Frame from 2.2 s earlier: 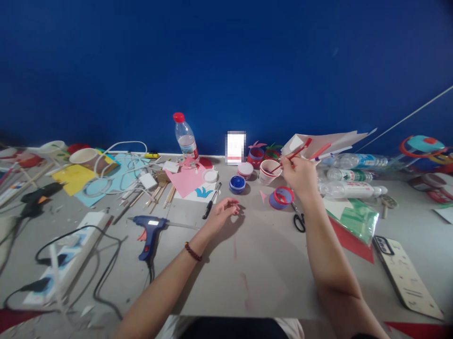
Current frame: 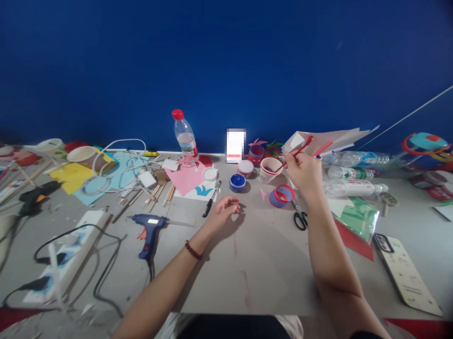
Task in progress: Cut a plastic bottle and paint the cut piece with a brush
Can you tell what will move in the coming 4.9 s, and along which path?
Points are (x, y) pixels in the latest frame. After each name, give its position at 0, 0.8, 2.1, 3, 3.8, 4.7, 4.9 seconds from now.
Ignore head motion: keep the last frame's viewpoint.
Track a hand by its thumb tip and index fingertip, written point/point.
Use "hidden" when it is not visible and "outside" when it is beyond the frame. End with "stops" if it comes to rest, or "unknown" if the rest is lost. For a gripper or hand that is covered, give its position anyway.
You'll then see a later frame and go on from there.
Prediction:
red paintbrush: (290, 157) (290, 157) (322, 152) (337, 153) (318, 155) (305, 173) (287, 183)
white paper cup: (270, 169) (270, 169) (270, 169) (270, 169) (275, 169) (260, 193) (253, 212)
left hand: (240, 205)/(239, 202) (240, 206)/(239, 203) (241, 205)/(239, 203) (253, 204)/(250, 197) (281, 176)/(276, 144) (271, 206)/(257, 163) (264, 227)/(251, 182)
right hand: (286, 154)/(284, 164) (284, 155)/(283, 165) (317, 148)/(308, 156) (326, 150)/(319, 156) (314, 151)/(308, 156) (294, 173)/(291, 182) (276, 184)/(276, 191)

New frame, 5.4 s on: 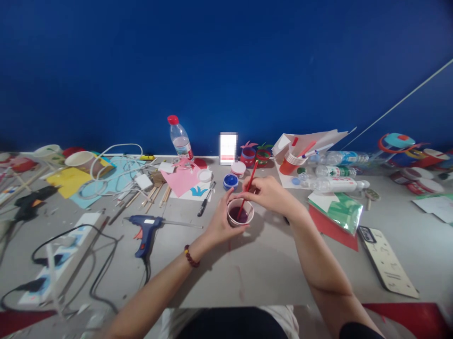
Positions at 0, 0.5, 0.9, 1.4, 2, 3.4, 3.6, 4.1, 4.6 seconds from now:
left hand: (249, 227)/(236, 190) (246, 226)/(236, 200) (242, 220)/(231, 197) stops
right hand: (239, 194)/(244, 198) (236, 197)/(239, 203) (235, 193)/(241, 201) (235, 196)/(237, 203) (238, 188)/(237, 194) (233, 191)/(235, 197) (233, 191)/(234, 194) (232, 193)/(236, 201) (233, 193)/(234, 198)

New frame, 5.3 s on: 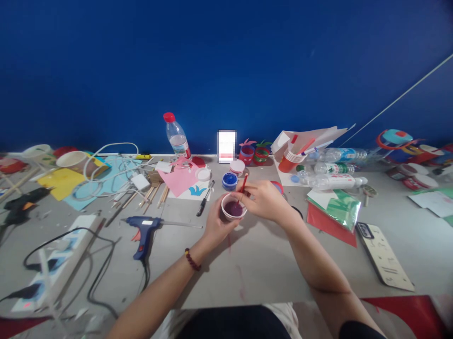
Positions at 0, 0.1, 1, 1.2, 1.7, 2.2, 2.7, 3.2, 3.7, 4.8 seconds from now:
red paintbrush: (242, 189) (242, 189) (275, 168) (277, 167) (282, 165) (285, 165) (288, 165) (289, 165) (290, 165) (282, 168)
right hand: (234, 193)/(235, 196) (234, 193)/(236, 200) (264, 161)/(273, 166) (268, 161)/(275, 166) (272, 161)/(280, 166) (274, 161)/(282, 165) (277, 160)/(284, 165) (279, 160)/(286, 165) (281, 160)/(287, 164) (276, 161)/(281, 160)

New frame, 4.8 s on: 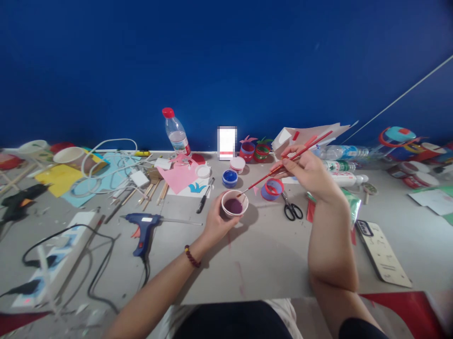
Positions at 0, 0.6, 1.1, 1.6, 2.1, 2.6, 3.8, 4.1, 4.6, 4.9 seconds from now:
red paintbrush: (283, 165) (283, 164) (285, 164) (287, 163) (290, 162) (290, 162) (267, 170) (277, 167) (286, 163) (288, 163)
right hand: (277, 158)/(283, 157) (277, 157)/(284, 159) (278, 158)/(285, 159) (281, 157)/(286, 159) (280, 156)/(288, 158) (282, 157)/(288, 158) (256, 169)/(262, 170) (263, 164)/(272, 166) (276, 157)/(285, 159) (278, 158)/(286, 159)

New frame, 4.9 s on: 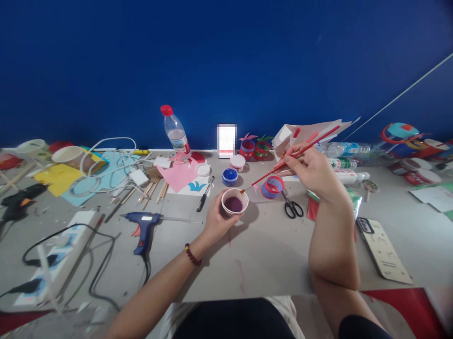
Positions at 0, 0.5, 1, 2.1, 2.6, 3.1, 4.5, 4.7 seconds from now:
red paintbrush: (289, 161) (292, 159) (295, 159) (288, 163) (281, 165) (253, 174) (250, 179) (250, 179)
right hand: (279, 156)/(287, 156) (281, 156)/(288, 157) (285, 155)/(290, 157) (280, 162)/(288, 158) (282, 160)/(290, 157) (245, 177)/(249, 177) (242, 182)/(244, 185) (241, 181)/(245, 185)

